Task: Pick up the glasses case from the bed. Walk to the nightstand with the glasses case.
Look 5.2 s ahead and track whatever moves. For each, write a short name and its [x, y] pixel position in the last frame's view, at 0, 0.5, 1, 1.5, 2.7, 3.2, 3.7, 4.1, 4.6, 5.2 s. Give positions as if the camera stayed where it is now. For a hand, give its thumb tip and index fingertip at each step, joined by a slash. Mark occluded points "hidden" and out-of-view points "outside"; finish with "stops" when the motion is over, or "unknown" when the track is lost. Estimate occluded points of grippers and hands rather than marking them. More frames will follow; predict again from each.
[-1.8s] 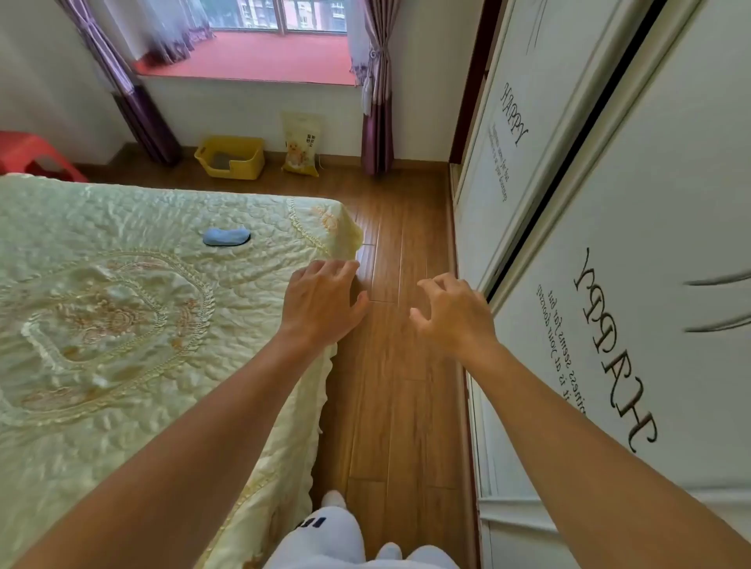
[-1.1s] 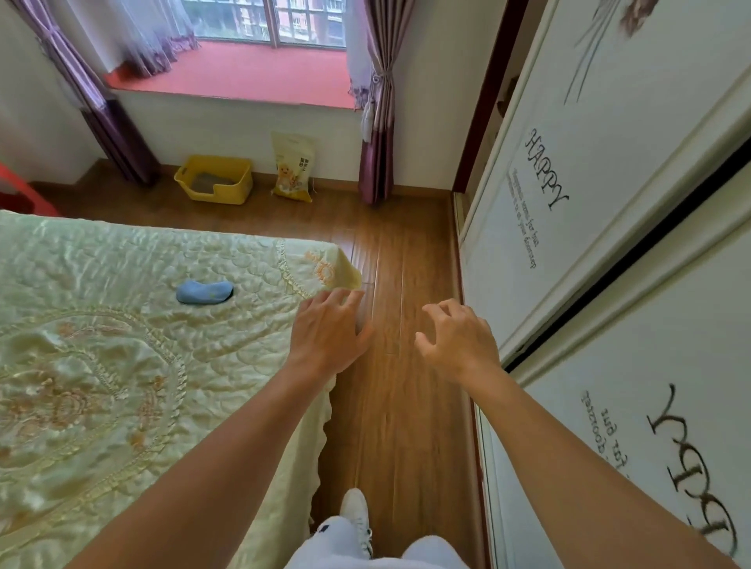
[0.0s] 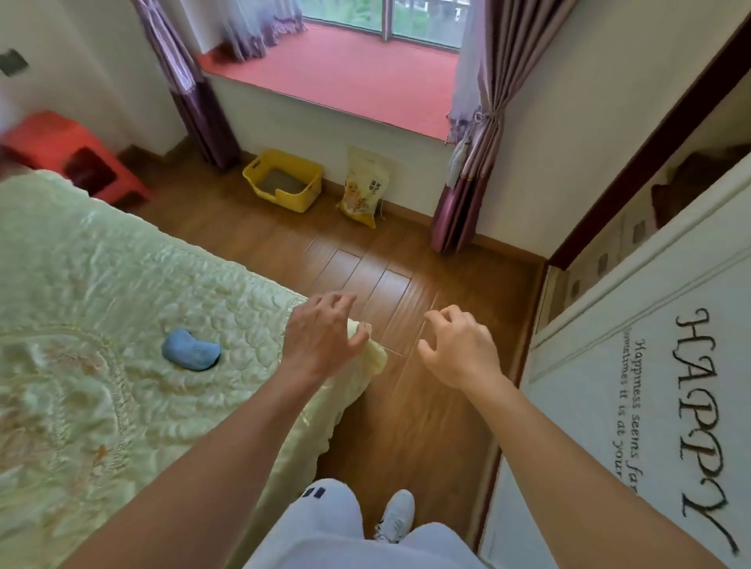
blue and black soft glasses case (eye-mask shaped): [190, 351] [190, 351] [190, 351] [190, 351] [183, 341] [149, 291] [121, 283] [135, 279] [124, 285] [119, 295]
left hand: [364, 324]/[352, 298] [241, 304]/[228, 296] [168, 349]/[149, 342] [202, 375]/[182, 363] [191, 336]/[184, 333] [155, 290]/[152, 288] [111, 279]/[122, 279] [127, 273]/[141, 277] [93, 284]/[126, 274] [103, 280]/[114, 286]
right hand: [418, 338]/[427, 321] [292, 293]/[297, 274] [210, 306]/[203, 289] [234, 338]/[218, 334] [176, 326]/[179, 334] [100, 257]/[97, 268] [86, 274]/[84, 278] [105, 262]/[89, 260] [144, 263]/[106, 274] [111, 259]/[93, 248]

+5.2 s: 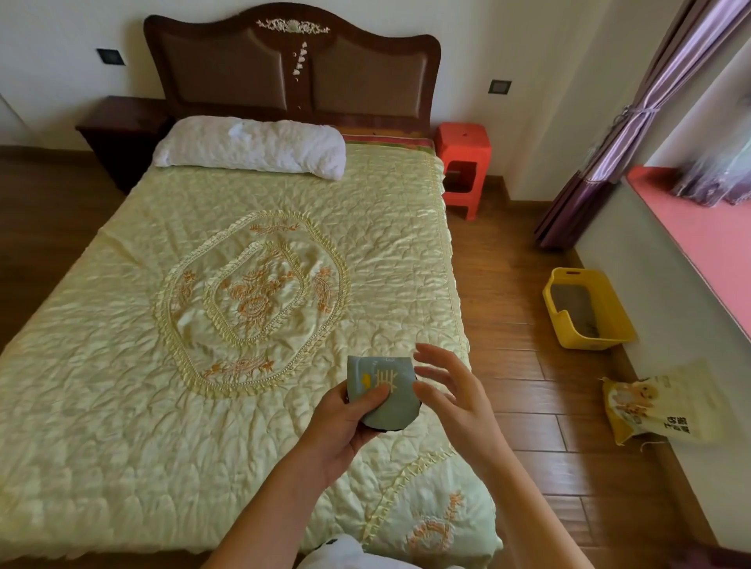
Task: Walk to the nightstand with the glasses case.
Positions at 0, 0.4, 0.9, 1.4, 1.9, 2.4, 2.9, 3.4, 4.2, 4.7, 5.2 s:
blue and black soft glasses case (eye-mask shaped): [383, 391] [368, 407] [319, 424] [256, 554] outside outside outside outside outside outside outside
left hand: [388, 390]/[388, 380] [374, 403]/[374, 394] [323, 418]/[325, 412] [256, 543]/[254, 529] outside outside outside outside outside outside outside
right hand: [412, 384]/[412, 351] [404, 397]/[400, 395] [353, 416]/[346, 420] [273, 520]/[270, 534] outside outside outside outside outside outside outside

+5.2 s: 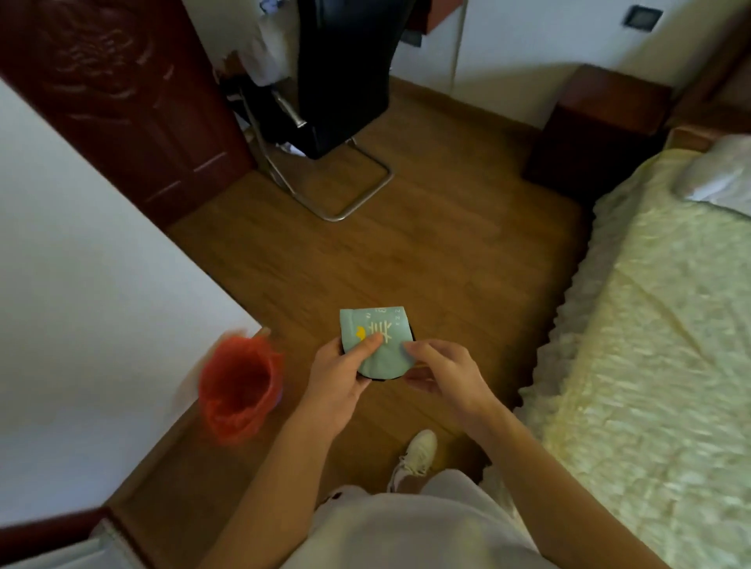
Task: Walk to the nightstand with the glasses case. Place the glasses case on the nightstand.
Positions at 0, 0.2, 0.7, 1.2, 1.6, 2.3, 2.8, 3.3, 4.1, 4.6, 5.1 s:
blue and black soft glasses case (eye-mask shaped): [378, 341] [436, 272] [508, 179] [538, 86] [585, 55] outside outside outside [635, 47] [624, 80] [626, 85]
left hand: [380, 340]/[377, 330] [438, 270]/[434, 266] [512, 175]/[509, 180] [541, 82]/[538, 91] [589, 47]/[586, 54] outside outside outside [637, 45]/[633, 50] [626, 79]/[622, 81] [624, 86]/[617, 81]
right hand: [404, 343]/[397, 352] [458, 278]/[450, 287] [529, 183]/[517, 192] [559, 91]/[548, 99] [600, 58]/[588, 72] outside/[665, 8] outside outside [656, 53]/[651, 62] [636, 96]/[637, 100] [632, 106]/[634, 109]

